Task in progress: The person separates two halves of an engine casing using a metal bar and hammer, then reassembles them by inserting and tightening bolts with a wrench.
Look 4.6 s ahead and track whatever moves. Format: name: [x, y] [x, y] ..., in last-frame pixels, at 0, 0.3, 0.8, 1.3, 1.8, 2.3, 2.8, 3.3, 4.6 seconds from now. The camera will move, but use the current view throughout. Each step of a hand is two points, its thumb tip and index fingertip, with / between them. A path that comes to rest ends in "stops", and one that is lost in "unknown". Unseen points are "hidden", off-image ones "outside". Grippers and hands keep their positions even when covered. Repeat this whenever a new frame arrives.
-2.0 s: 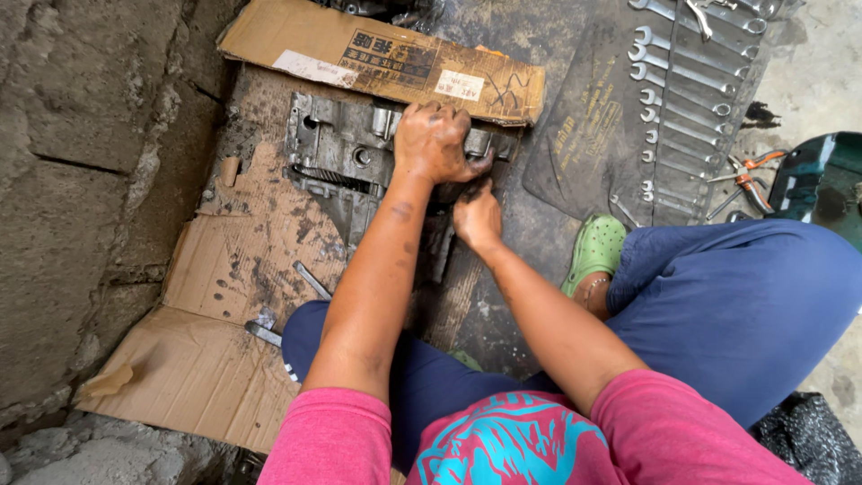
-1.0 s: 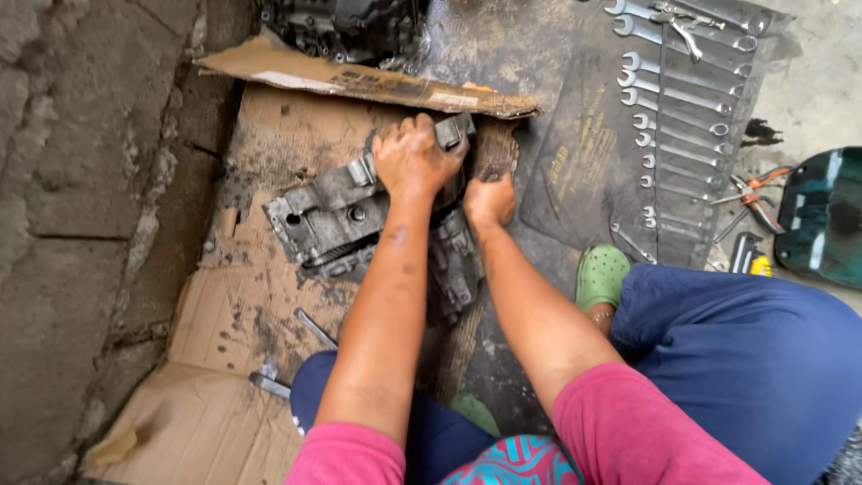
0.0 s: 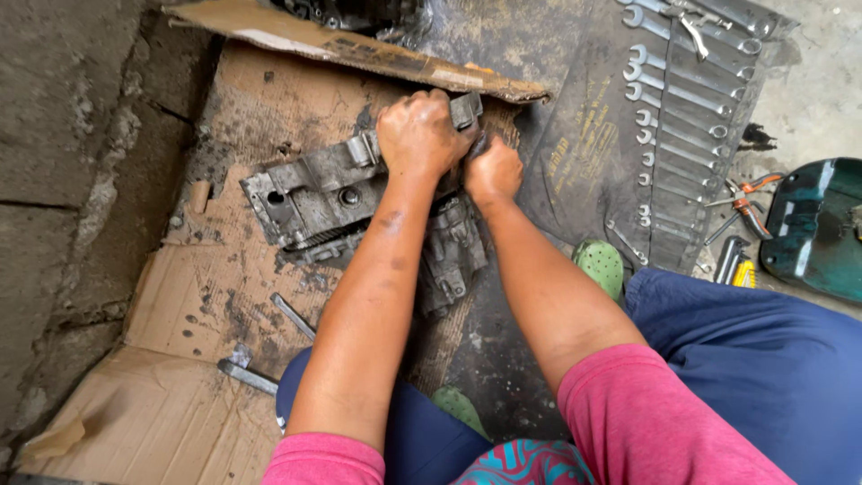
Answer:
thin metal bar tool: [475, 151] [475, 151] [480, 153] hidden hidden hidden hidden [469, 185] [476, 186]
right hand: [474, 139]/[484, 146] [470, 139]/[481, 144] [473, 138]/[481, 144] [478, 145]/[484, 145] [470, 167]/[477, 174] [479, 189]/[484, 187] [466, 167]/[481, 156] [482, 183]/[506, 181] [501, 195]/[495, 179]

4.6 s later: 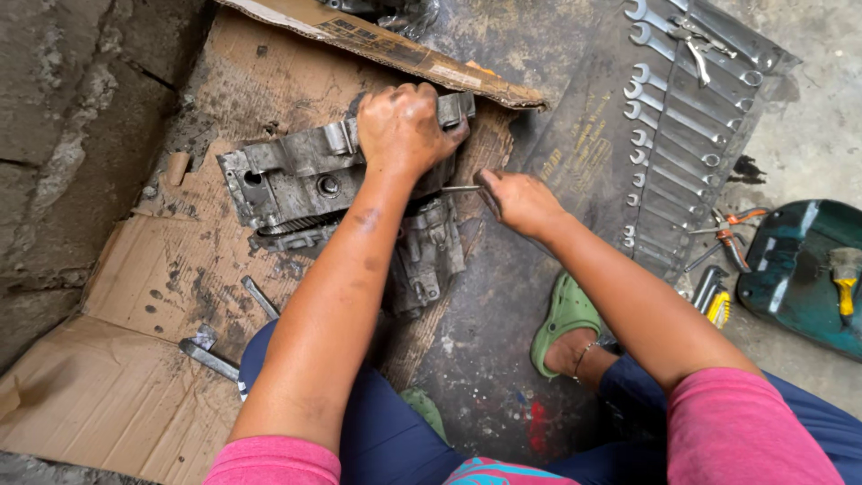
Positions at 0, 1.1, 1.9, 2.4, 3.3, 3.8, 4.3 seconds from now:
thin metal bar tool: [466, 187] [450, 194] [454, 187] stops
right hand: [490, 200]/[486, 183] [461, 190]/[468, 191] [457, 186]/[463, 184] [458, 191]/[466, 188] [459, 189]/[468, 181] [462, 172]/[471, 176] [470, 138]/[476, 153]

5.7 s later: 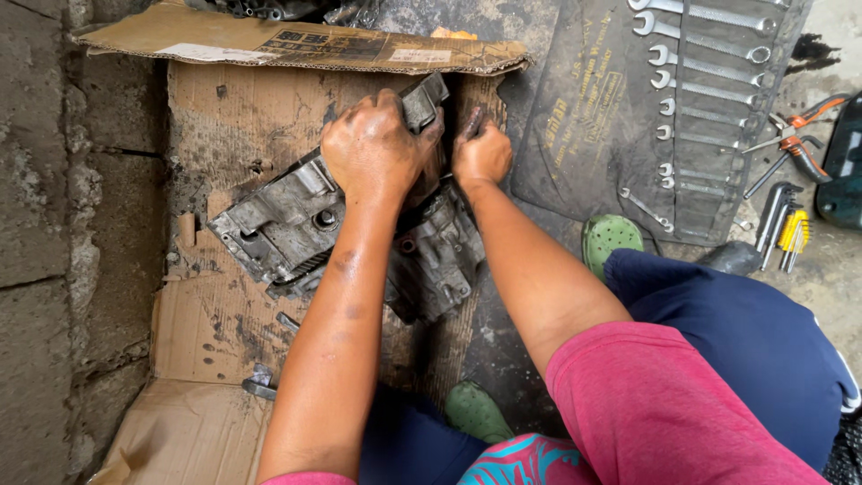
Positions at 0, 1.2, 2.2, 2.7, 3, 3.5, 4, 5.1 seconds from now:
grey metal engine casing: [357, 216] [341, 227] [341, 230] [336, 222] [350, 221] [338, 232] stops
left hand: [441, 121]/[391, 118] [431, 129]/[384, 121] [422, 136]/[369, 127] [421, 145]/[372, 137] [414, 150]/[365, 143] [418, 133]/[364, 128] [430, 124]/[381, 114] [433, 123]/[381, 113]
right hand: [472, 106]/[474, 124] [471, 111]/[479, 113] [461, 122]/[473, 122] [461, 121]/[469, 119] [460, 122]/[464, 127] [437, 138]/[447, 136] [446, 173]/[459, 168] [454, 151]/[460, 145]

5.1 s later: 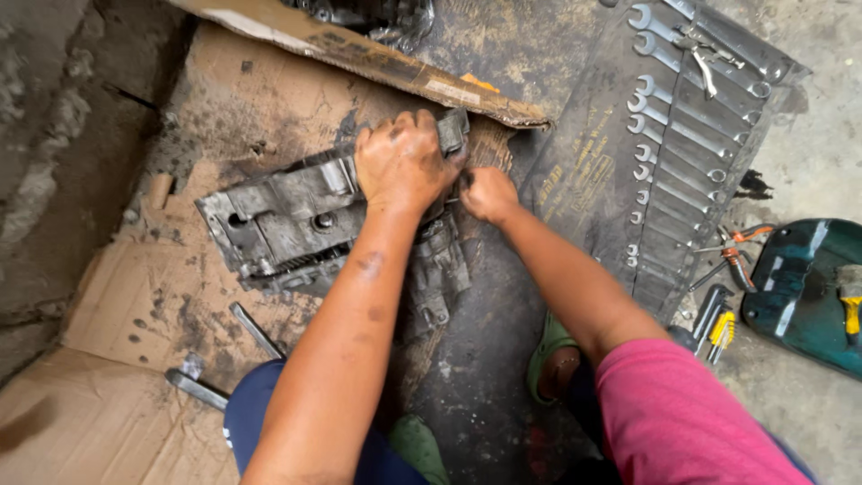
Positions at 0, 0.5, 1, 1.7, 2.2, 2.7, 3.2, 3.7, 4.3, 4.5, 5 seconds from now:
thin metal bar tool: hidden [444, 201] [447, 205] [424, 229] [431, 229] [437, 225] [430, 227] [429, 227] [436, 224] stops
left hand: [465, 155]/[421, 133] [441, 151]/[392, 144] [439, 142]/[391, 142] [442, 147]/[394, 138] [446, 148]/[398, 135] [448, 152]/[401, 139] [447, 153]/[401, 136] [450, 147]/[401, 137] [458, 152]/[412, 128] [458, 155]/[413, 128] [450, 154]/[404, 127]
right hand: [461, 187]/[466, 183] [441, 192]/[446, 190] [469, 210]/[474, 205] [434, 234]/[443, 234] [437, 239]/[447, 231] [455, 227]/[462, 221] [447, 229]/[451, 219] [445, 231]/[458, 231] [447, 232]/[464, 238] [452, 232]/[462, 232] [455, 231]/[458, 222]

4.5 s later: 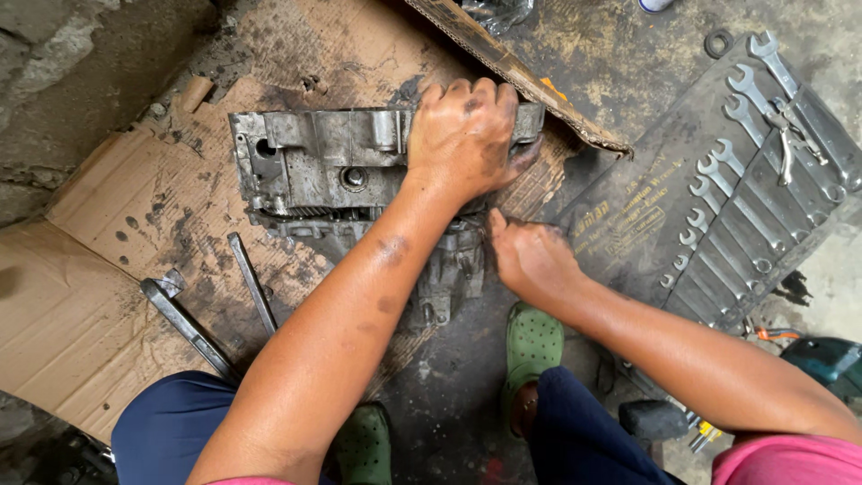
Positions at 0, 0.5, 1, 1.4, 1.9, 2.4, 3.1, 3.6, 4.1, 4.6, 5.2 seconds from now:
thin metal bar tool: [481, 220] [480, 216] [477, 216] [476, 215] [477, 216] [475, 211] [476, 214] [473, 217] [469, 208] stops
left hand: [533, 153]/[497, 108] [525, 149]/[488, 104] [526, 134]/[485, 93] [526, 128]/[480, 97] [526, 132]/[485, 95] [525, 131]/[480, 100] [497, 182]/[499, 76] [445, 213]/[528, 111] [458, 216]/[529, 123] [427, 226]/[519, 133] [431, 180]/[504, 148]
right hand: [494, 232]/[502, 235] [497, 231]/[501, 224] [508, 210]/[524, 207] [492, 228]/[508, 223] [491, 224]/[504, 221] [484, 228]/[495, 219] [496, 239]/[502, 216] [491, 243]/[491, 216] [485, 224]/[495, 208] [490, 225]/[492, 208] [489, 229]/[498, 221]

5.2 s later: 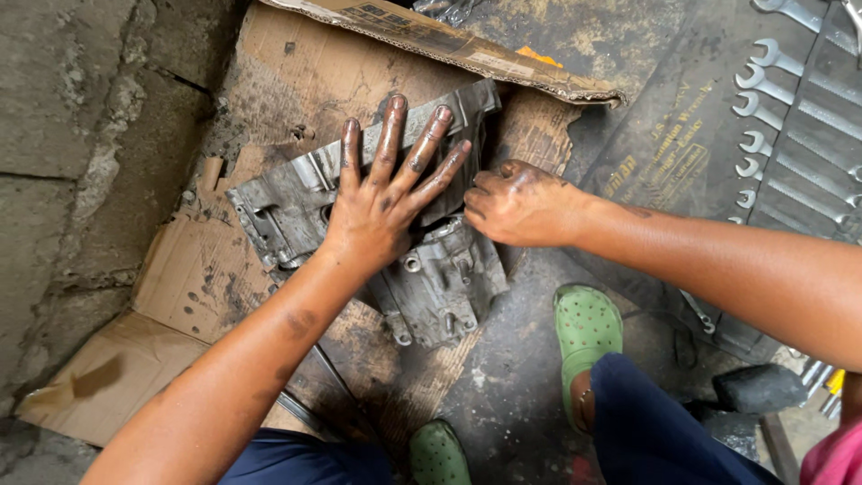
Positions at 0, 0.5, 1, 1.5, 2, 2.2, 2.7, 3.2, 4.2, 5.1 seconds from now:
grey metal engine casing: [377, 213] [380, 211] [383, 210] [382, 210] [380, 209] [379, 209] [381, 209] [380, 210] [402, 202] [391, 196]
thin metal bar tool: [458, 212] [457, 211] [456, 211] [461, 209] [464, 211] [466, 210] [464, 211] [571, 258] [745, 335] hidden
left hand: [411, 193]/[467, 140] [417, 195]/[461, 139] [417, 196]/[442, 113] [425, 189]/[431, 99] [437, 166]/[378, 124] [439, 166]/[378, 120] [441, 164]/[384, 107] [457, 213]/[461, 175] [460, 239]/[465, 225] [465, 232]/[471, 220]
right hand: [487, 223]/[494, 212] [478, 218]/[491, 215] [468, 218]/[483, 218] [475, 216]/[486, 213] [473, 213]/[479, 217] [473, 220]/[482, 221] [475, 224]/[485, 226] [481, 204]/[483, 184] [732, 330]/[747, 327] [754, 219]/[756, 199]

